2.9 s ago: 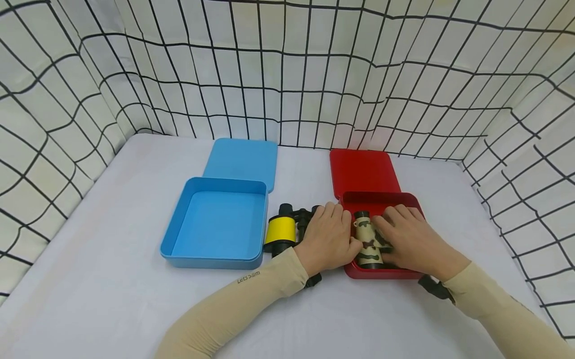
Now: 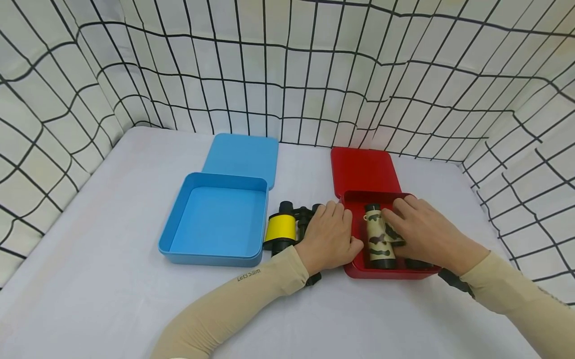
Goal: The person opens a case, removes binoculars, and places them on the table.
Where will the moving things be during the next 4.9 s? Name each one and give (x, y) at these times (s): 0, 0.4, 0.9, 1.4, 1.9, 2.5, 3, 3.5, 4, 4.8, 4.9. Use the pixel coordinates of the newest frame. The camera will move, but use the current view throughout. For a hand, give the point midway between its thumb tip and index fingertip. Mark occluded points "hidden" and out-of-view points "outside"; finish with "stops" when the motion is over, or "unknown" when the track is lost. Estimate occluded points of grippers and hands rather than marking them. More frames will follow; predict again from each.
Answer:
camouflage binoculars: (397, 236) (398, 237) (399, 236) (406, 232) (414, 229) (429, 224) (446, 220) (460, 219) (466, 219) (470, 227) (469, 228)
right hand: (375, 234) (377, 235) (379, 234) (385, 229) (394, 227) (408, 222) (424, 219) (439, 219) (444, 218) (447, 226) (446, 227)

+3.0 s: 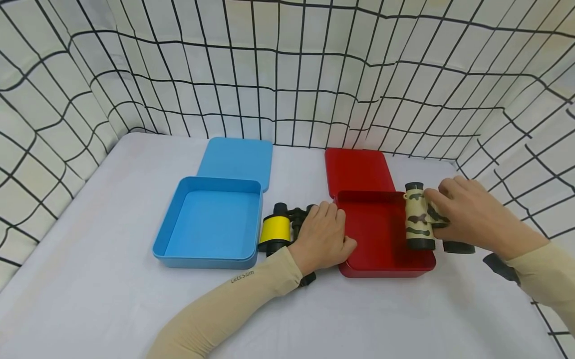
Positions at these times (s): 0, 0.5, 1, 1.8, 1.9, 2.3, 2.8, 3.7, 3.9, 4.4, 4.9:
camouflage binoculars: (438, 217) (452, 216) (458, 216) (462, 224) (461, 225) (456, 231) (453, 231) (449, 231) stops
right hand: (416, 217) (431, 217) (436, 216) (440, 223) (440, 225) (436, 230) (431, 229) (429, 229) (429, 229) (427, 229) (436, 222)

